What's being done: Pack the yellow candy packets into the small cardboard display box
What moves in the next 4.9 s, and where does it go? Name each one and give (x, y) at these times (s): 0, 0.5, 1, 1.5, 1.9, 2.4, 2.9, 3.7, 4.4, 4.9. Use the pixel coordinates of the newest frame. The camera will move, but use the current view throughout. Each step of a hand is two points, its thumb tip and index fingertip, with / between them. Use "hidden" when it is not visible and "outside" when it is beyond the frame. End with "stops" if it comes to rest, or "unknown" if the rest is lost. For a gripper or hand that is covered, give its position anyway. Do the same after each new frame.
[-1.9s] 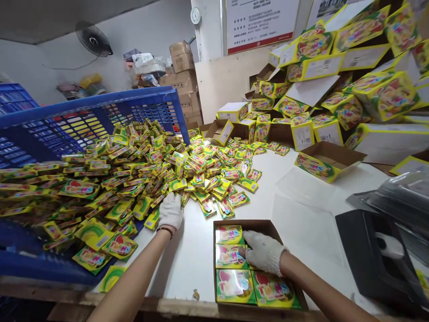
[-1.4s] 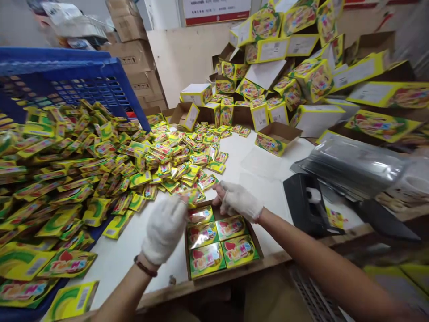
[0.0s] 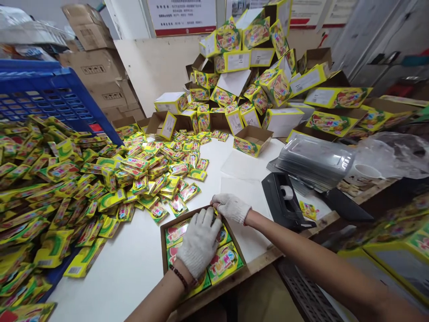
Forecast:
yellow candy packet: (217, 217) (205, 218) (205, 218) (206, 220) (204, 220) (202, 224) (205, 218) hidden hidden hidden
yellow candy packet: hidden hidden hidden hidden hidden hidden hidden hidden (158, 206) (148, 218)
left hand: (213, 233)/(219, 214) (216, 245)/(217, 236) (220, 255)/(219, 247) (219, 255)/(219, 246) (221, 255)/(218, 252) (223, 257)/(218, 251) (214, 242)/(215, 240) (225, 225)/(219, 231) (162, 206)/(153, 209) (152, 223)/(138, 216)
right hand: (214, 204)/(211, 207) (215, 203)/(210, 201) (212, 214)/(210, 208) (210, 218)/(208, 210) (208, 215)/(204, 212) (211, 224)/(205, 215) (216, 208)/(213, 207) (227, 231)/(219, 224) (216, 240)/(204, 228) (215, 241)/(204, 226)

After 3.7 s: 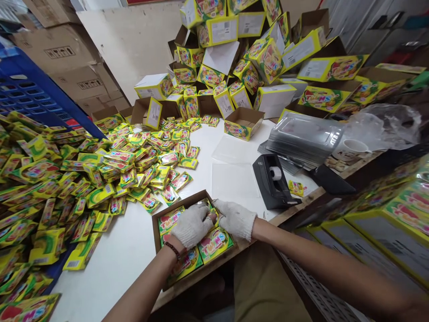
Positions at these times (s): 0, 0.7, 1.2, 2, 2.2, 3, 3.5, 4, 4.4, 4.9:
small cardboard display box: (194, 238) (195, 238) (195, 235) (193, 235) (193, 236) (192, 236) (195, 235) (193, 234) (167, 248) (166, 251)
yellow candy packet: hidden (148, 198) (140, 211) (198, 201) (199, 203) (202, 203) (203, 201) hidden hidden hidden
left hand: (214, 210)/(210, 216) (153, 198)/(144, 202) (144, 215)/(129, 210) (208, 241)/(206, 235) (208, 242)/(207, 233) (201, 223)/(206, 216) (213, 220)/(212, 203) (215, 222)/(213, 207) (186, 230)/(185, 223) (182, 236)/(177, 237)
right hand: (218, 216)/(210, 210) (207, 225)/(196, 215) (206, 226)/(196, 213) (207, 190)/(202, 190) (203, 193)/(200, 194) (205, 192)/(202, 187) (216, 213)/(209, 205) (215, 214)/(209, 211) (187, 204)/(188, 207) (188, 191)/(187, 182)

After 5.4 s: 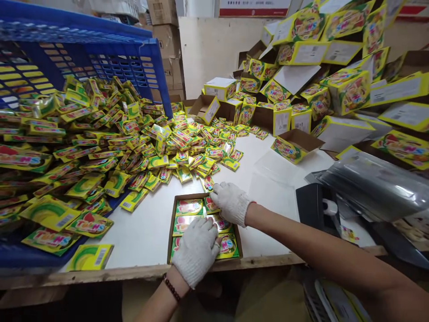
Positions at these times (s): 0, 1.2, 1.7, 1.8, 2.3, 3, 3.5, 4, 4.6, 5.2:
small cardboard display box: (204, 230) (181, 216) (224, 226) (225, 228) (222, 230) stops
yellow candy packet: (90, 258) (90, 258) (90, 265) (79, 264) (180, 229) (200, 227) (211, 216) (205, 244) (189, 218) (197, 205)
yellow candy packet: hidden hidden hidden hidden hidden (58, 231) (58, 231) (93, 249) (185, 214) (194, 202)
yellow candy packet: hidden hidden hidden hidden hidden hidden (133, 203) (133, 203) (127, 205) (192, 197)

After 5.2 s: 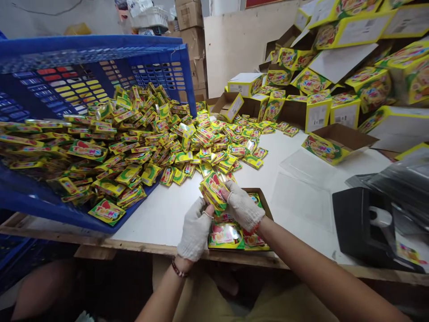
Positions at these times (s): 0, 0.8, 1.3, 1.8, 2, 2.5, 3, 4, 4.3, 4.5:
yellow candy packet: hidden hidden (199, 184) (221, 190) (220, 178) (225, 197) (225, 194) hidden hidden hidden
yellow candy packet: hidden hidden hidden (175, 171) (196, 176) (224, 191) (225, 188) (225, 195) (220, 191) (221, 192)
left hand: (211, 202)/(213, 195) (191, 191)/(190, 184) (187, 193)/(191, 178) (179, 175)/(177, 174) (188, 176)/(190, 172) (214, 188)/(212, 179) (210, 187)/(209, 182) (208, 205)/(205, 193) (206, 207)/(204, 196) (207, 198)/(204, 186)

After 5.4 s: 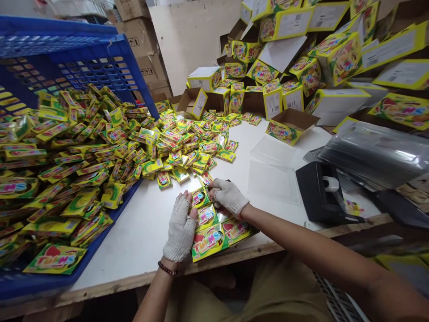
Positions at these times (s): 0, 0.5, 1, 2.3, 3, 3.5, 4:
yellow candy packet: (200, 198) (197, 196) (189, 198) (188, 220) (191, 205) (194, 201) (194, 201)
left hand: (193, 210)/(191, 194) (197, 205)/(194, 190) (179, 193)/(188, 188) (186, 196)/(200, 206) (217, 240)/(215, 222) (180, 210)/(179, 201) (213, 211)/(209, 193)
right hand: (210, 193)/(206, 188) (204, 187)/(200, 185) (209, 188)/(203, 174) (198, 207)/(184, 198) (190, 200)/(191, 201) (205, 206)/(206, 192) unknown

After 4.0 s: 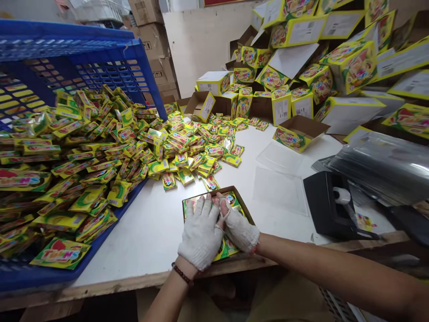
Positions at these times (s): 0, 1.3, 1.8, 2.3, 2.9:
yellow candy packet: hidden (199, 170) (206, 171) (189, 171) (209, 178)
left hand: (218, 214)/(214, 196) (202, 177)/(199, 176) (200, 164)/(201, 168) (185, 173)/(180, 170) (205, 184)/(194, 178)

